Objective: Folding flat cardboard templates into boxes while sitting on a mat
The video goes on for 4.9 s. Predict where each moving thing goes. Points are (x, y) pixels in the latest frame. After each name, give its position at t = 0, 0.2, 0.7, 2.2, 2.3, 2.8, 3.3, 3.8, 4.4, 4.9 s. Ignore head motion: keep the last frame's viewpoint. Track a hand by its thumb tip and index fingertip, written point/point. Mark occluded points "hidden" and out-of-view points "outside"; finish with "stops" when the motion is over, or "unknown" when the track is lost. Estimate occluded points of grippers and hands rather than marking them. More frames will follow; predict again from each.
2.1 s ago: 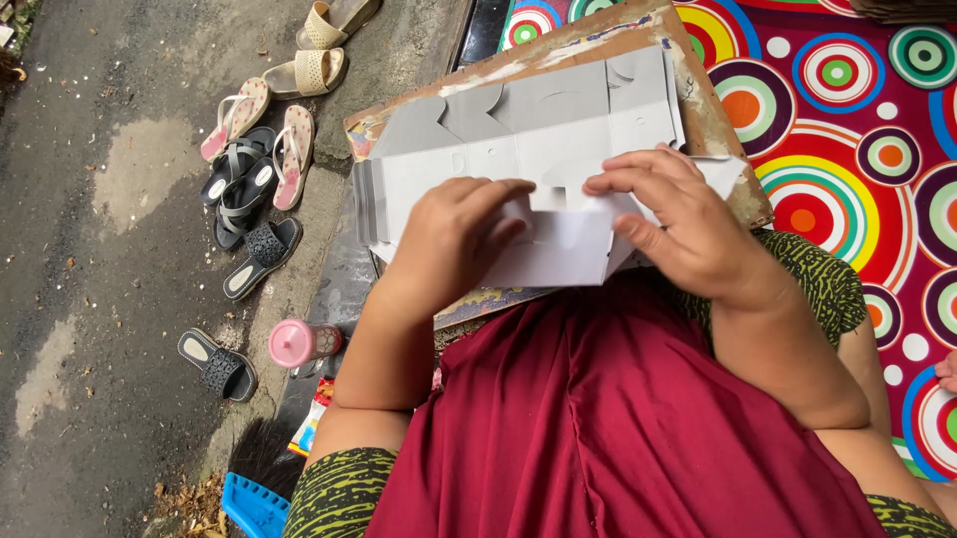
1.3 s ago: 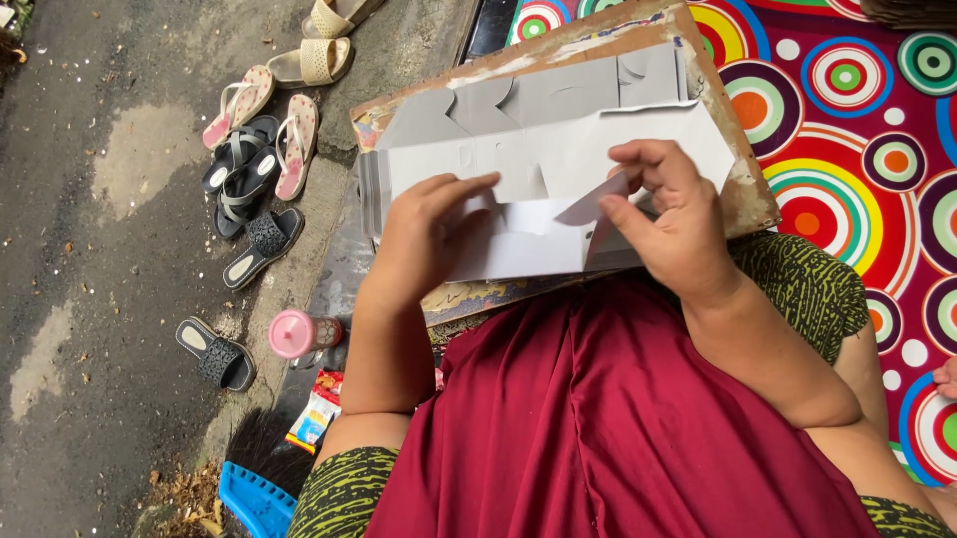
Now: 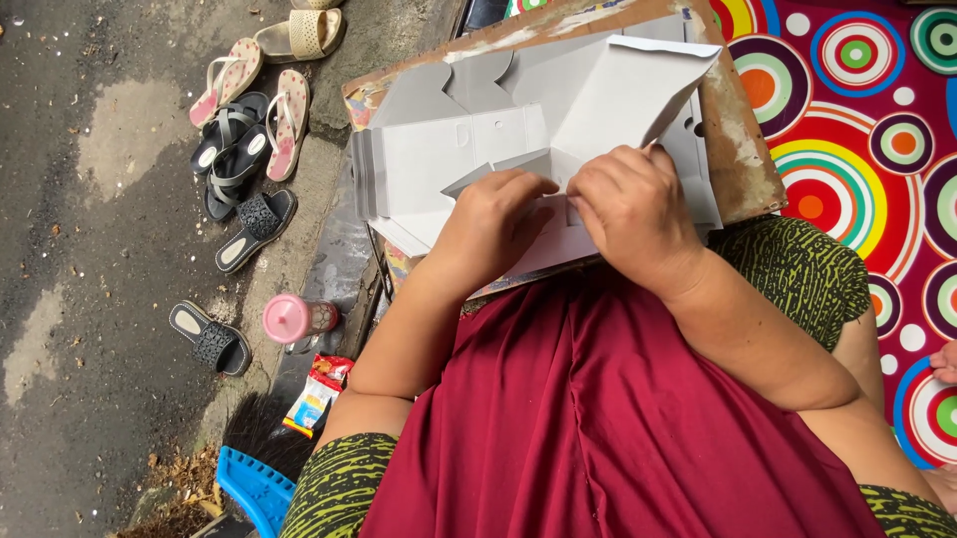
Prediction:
white cardboard box template: (576, 157) (572, 144) (571, 125) (555, 118) (554, 124) (551, 121) (560, 147) (553, 150) (579, 159) (584, 159)
left hand: (549, 205)/(555, 194) (550, 182)/(549, 177) (562, 200)/(578, 181) (574, 210)/(564, 178) (507, 161)/(503, 132) (474, 85)/(468, 93) (485, 143)/(501, 106) (491, 145)/(514, 90) (527, 179)/(526, 112) (557, 168)/(535, 105)
right hand: (572, 196)/(579, 196) (575, 164)/(582, 167) (621, 198)/(606, 155) (589, 193)/(586, 177) (601, 216)/(601, 207) (631, 154)/(643, 138) (626, 152)/(635, 103) (605, 166)/(624, 115) (638, 172)/(645, 132) (643, 160)/(657, 129)

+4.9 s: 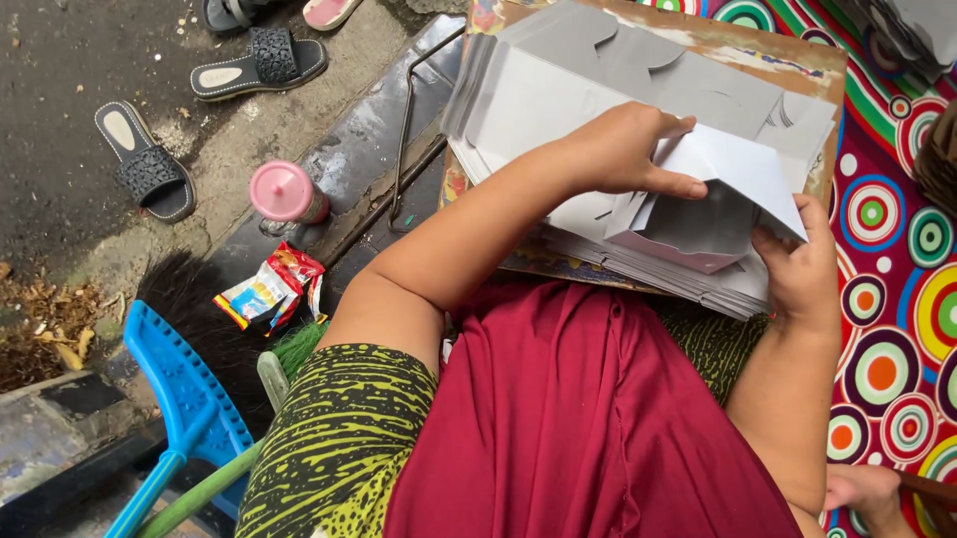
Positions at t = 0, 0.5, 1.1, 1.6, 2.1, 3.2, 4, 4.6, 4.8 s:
white cardboard box template: (613, 97) (613, 97) (613, 97) (613, 97) (613, 97) (613, 97) (631, 155) (646, 176) (651, 163)
left hand: (700, 197)/(691, 121) (665, 184)/(674, 124) (660, 239)/(688, 157) (656, 216)/(684, 165) (628, 217)/(649, 160) (612, 241)/(625, 210) (610, 175)/(587, 180) (617, 290)/(687, 205) (639, 236)/(645, 234)
right hand: (754, 227)/(777, 204) (808, 254)/(804, 173) (739, 258)/(749, 210) (736, 247)/(773, 192) (763, 219)/(765, 179) (746, 277)/(763, 231) (748, 297)/(774, 247) (784, 267)/(796, 270) (781, 267)/(800, 267)

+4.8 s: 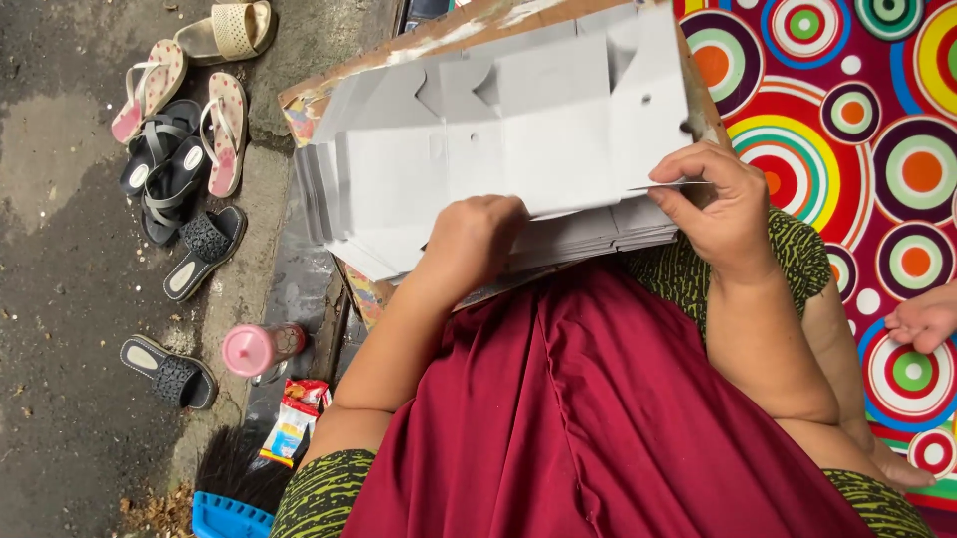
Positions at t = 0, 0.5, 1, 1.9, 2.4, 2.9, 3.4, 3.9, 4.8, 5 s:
white cardboard box template: (508, 146) (510, 155) (504, 153) (509, 150) (503, 134) (500, 120) (509, 114) (535, 95) (540, 134) (556, 144)
left hand: (513, 230)/(516, 225) (532, 200)/(533, 201) (533, 199)/(535, 202) (483, 252)/(481, 175) (467, 195)/(471, 206) (466, 167)/(472, 170) (508, 192)/(505, 197) (535, 229)/(593, 134) (447, 228)/(331, 110) (471, 211)/(411, 85)
right hand: (640, 189)/(658, 178) (609, 180)/(613, 182) (576, 193)/(574, 194) (606, 169)/(616, 175) (574, 186)/(584, 192) (563, 196)/(573, 205) (566, 200)/(567, 212) (589, 149)/(596, 165) (623, 180)/(623, 163) (588, 207)/(580, 201)

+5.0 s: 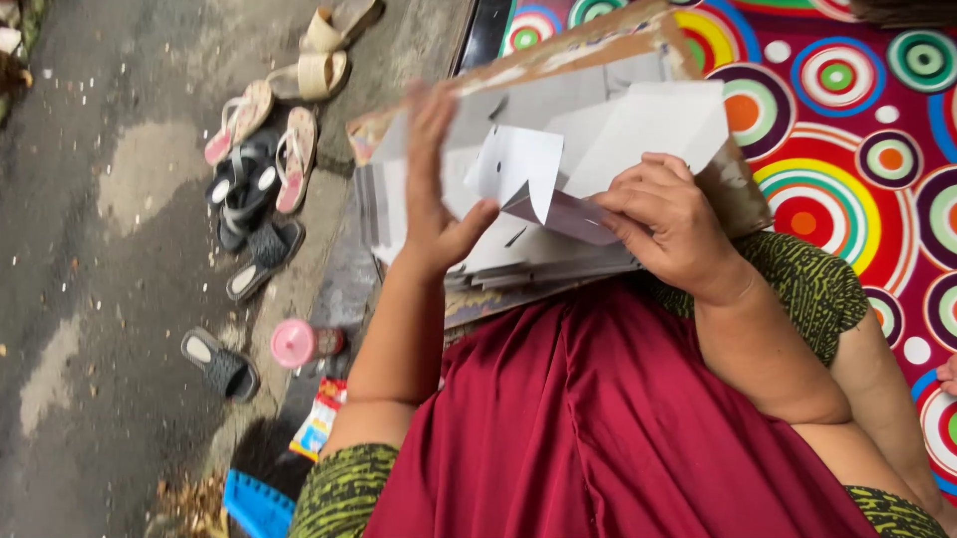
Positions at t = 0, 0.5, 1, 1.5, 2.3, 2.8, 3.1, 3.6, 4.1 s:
white cardboard box template: (583, 172) (570, 177) (570, 175) (562, 188) (536, 175) (526, 181) (530, 180) (530, 173) (563, 171)
left hand: (496, 202)/(455, 101) (547, 197)/(502, 181) (545, 214)/(526, 182) (506, 207)/(504, 179) (505, 223)/(506, 202) (494, 210)/(502, 205) (498, 214)/(503, 211) (509, 209)/(521, 192) (488, 144)/(443, 94)
right hand: (601, 214)/(594, 209) (567, 208)/(576, 210) (557, 207)/(565, 221) (583, 188)/(579, 142) (559, 188)/(547, 177) (550, 198)/(553, 174) (556, 201)/(546, 205) (552, 205)/(535, 212) (675, 204)/(697, 168)

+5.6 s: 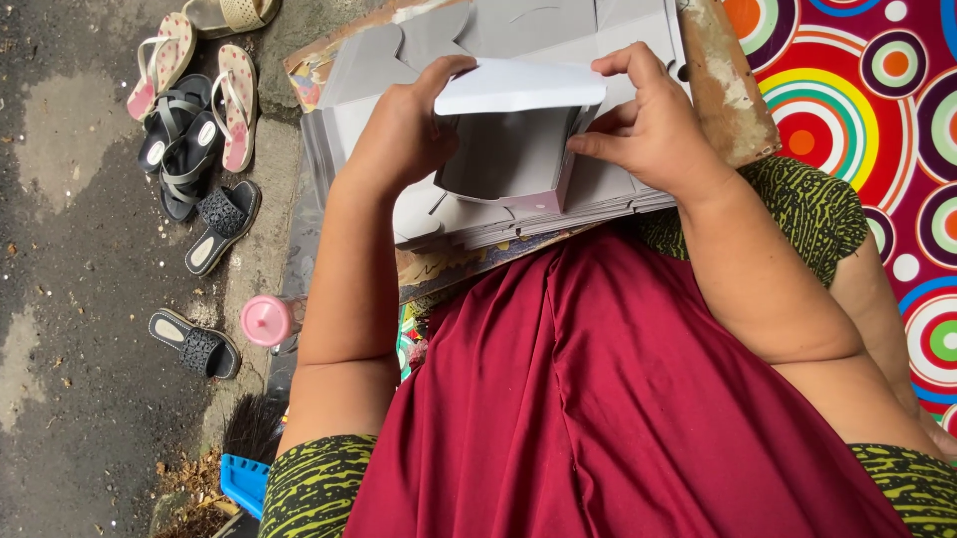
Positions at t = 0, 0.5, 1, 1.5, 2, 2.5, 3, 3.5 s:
white cardboard box template: (513, 131) (533, 133) (543, 141) (541, 138) (529, 145) (525, 141) (533, 139) (533, 139)
left hand: (432, 134)/(470, 70) (441, 134)/(466, 73) (486, 154)/(480, 96) (489, 145)/(467, 102) (495, 194)/(470, 106) (498, 212)/(474, 129) (497, 219)/(485, 140) (495, 214)/(474, 131)
right hand: (568, 145)/(599, 76) (602, 146)/(601, 70) (620, 137)/(616, 60) (626, 128)/(632, 58) (637, 167)/(610, 73) (613, 183)/(596, 114) (591, 198)/(582, 121) (587, 179)/(578, 118)

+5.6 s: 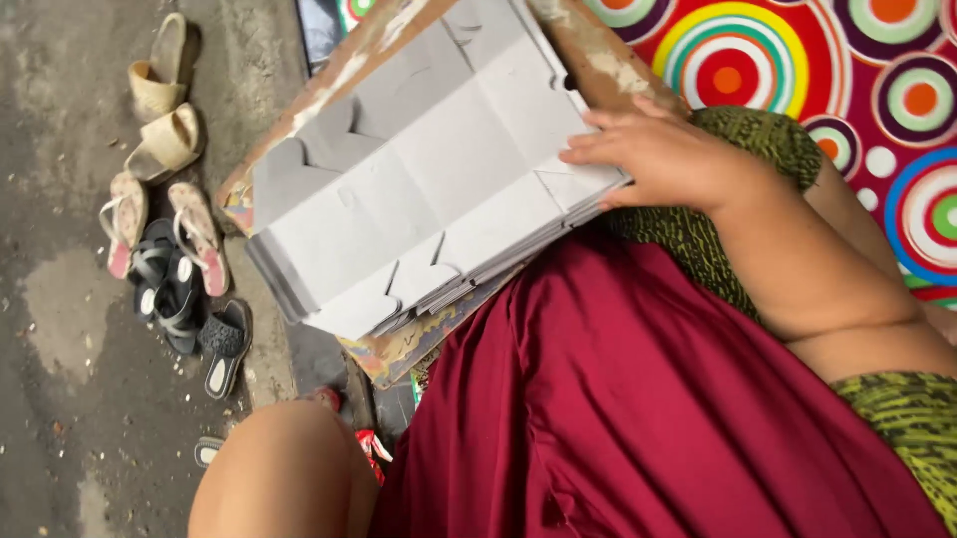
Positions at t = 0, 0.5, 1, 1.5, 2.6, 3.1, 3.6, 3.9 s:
white cardboard box template: (426, 179) (426, 179) (426, 179) (426, 179) (434, 159) (459, 160) (450, 161) (451, 157)
left hand: (374, 434)/(316, 391) (490, 281)/(466, 220) (484, 273)/(462, 215) (484, 272)/(462, 211) (422, 228)/(413, 242) (457, 227)/(465, 223) (470, 219)/(470, 218) (471, 292)/(416, 214)
right hand: (612, 209)/(566, 157) (613, 188)/(591, 176) (611, 190)/(575, 161) (608, 206)/(570, 160) (586, 136)/(585, 110) (521, 155)/(536, 152) (504, 192)/(517, 189) (521, 161)/(530, 162)

